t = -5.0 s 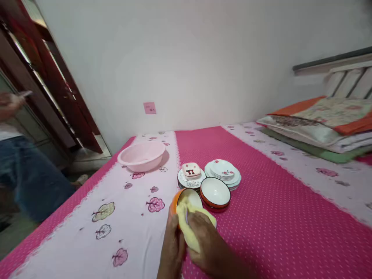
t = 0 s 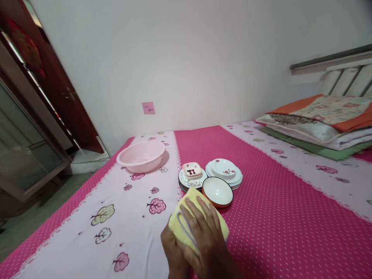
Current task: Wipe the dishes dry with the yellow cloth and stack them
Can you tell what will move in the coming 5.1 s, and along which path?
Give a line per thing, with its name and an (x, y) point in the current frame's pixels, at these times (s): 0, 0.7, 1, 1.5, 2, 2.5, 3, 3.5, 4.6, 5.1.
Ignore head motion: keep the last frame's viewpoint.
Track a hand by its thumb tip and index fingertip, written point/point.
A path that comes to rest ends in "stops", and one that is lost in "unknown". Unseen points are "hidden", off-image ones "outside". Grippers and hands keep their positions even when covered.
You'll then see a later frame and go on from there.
orange bowl with white inside: hidden (192, 224) (192, 244) (186, 233) (193, 219) (183, 221) (177, 214) (184, 216) (191, 238) (180, 212)
yellow cloth: (195, 221) (207, 234) (212, 240) (201, 223) (214, 240) (201, 229) (188, 219) (197, 210) (198, 225) (193, 226)
left hand: (183, 217)/(184, 228) (176, 211)/(180, 216) (182, 210)/(176, 234) (172, 212)/(175, 237) (172, 209)/(182, 212) (171, 209)/(176, 205) (167, 212)/(175, 201) (172, 211)/(177, 200) (189, 221)/(191, 228) (162, 210)/(175, 198)

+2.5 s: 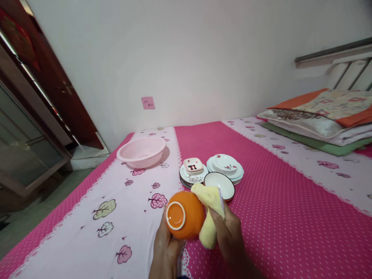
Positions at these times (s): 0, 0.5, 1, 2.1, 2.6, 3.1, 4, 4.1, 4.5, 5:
orange bowl with white inside: (185, 215) (178, 208) (186, 211) (193, 232) (182, 207) (186, 208) (196, 212) (193, 214) (189, 209) (183, 211)
yellow cloth: (203, 223) (191, 214) (200, 205) (201, 219) (196, 220) (191, 221) (208, 237) (211, 240) (198, 232) (193, 224)
left hand: (172, 204)/(177, 200) (168, 207)/(176, 196) (174, 206)/(178, 195) (192, 215)/(193, 222) (164, 204)/(176, 193) unknown

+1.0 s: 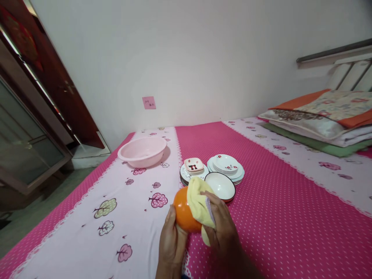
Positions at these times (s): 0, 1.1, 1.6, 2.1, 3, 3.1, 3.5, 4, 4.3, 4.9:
orange bowl with white inside: (186, 210) (193, 231) (182, 206) (187, 208) (196, 212) (194, 214) (189, 208) (183, 210) (186, 211) (195, 221)
yellow cloth: (200, 204) (201, 218) (196, 219) (192, 220) (208, 236) (211, 239) (198, 231) (193, 223) (204, 200) (205, 226)
left hand: (174, 205)/(179, 195) (192, 214)/(194, 222) (165, 203)/(177, 192) unknown

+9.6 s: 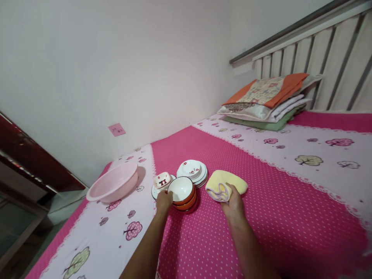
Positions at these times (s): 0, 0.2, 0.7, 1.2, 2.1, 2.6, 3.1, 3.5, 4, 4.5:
yellow cloth: (226, 185) (224, 185) (223, 185) (221, 185) (221, 185) (216, 205) (218, 234) (226, 223) (223, 224) (226, 228)
left hand: (173, 190)/(169, 190) (175, 189)/(171, 189) (176, 191)/(174, 191) (178, 191)/(176, 192) (141, 255)/(137, 247) (132, 267)/(130, 253) (131, 266)/(129, 252) (131, 266)/(130, 253) (129, 267)/(129, 253) (131, 270)/(128, 255)
right hand: (224, 182)/(225, 179) (223, 182)/(223, 179) (221, 182)/(222, 179) (220, 183)/(221, 179) (220, 184)/(222, 180) (215, 201)/(215, 196) (226, 221)/(227, 221) (239, 211)/(235, 214) (231, 224)/(233, 220) (233, 225)/(234, 221)

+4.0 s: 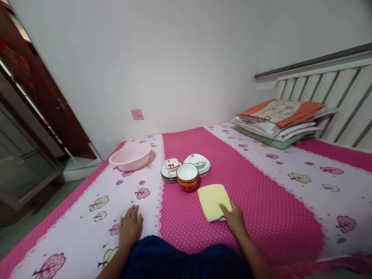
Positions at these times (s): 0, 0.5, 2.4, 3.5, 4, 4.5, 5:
yellow cloth: (214, 201) (216, 204) (196, 157) stops
right hand: (220, 204)/(223, 203) (223, 204)/(223, 204) (209, 166)/(211, 165) (202, 183)/(209, 163) (213, 200)/(204, 184) (207, 200)/(204, 188) (199, 169)/(196, 174)

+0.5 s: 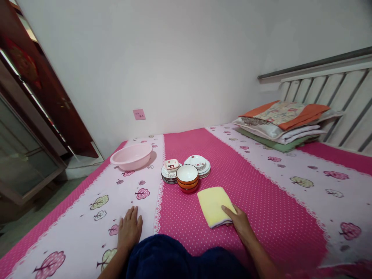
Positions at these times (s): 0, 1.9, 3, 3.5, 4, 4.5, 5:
orange bowl with white inside: (187, 174) (187, 174) (187, 174) (187, 174) (187, 174) (188, 176) (180, 182)
yellow cloth: (216, 206) (197, 159) stops
stack of orange bowls: (188, 186) (188, 186) (188, 186) (188, 186) (188, 186) (190, 188) (182, 195)
right hand: (222, 206)/(222, 206) (209, 167)/(212, 166) (201, 185)/(208, 165) (212, 202)/(204, 185) (206, 201)/(204, 189) (199, 170)/(196, 175) (186, 178)/(187, 178)

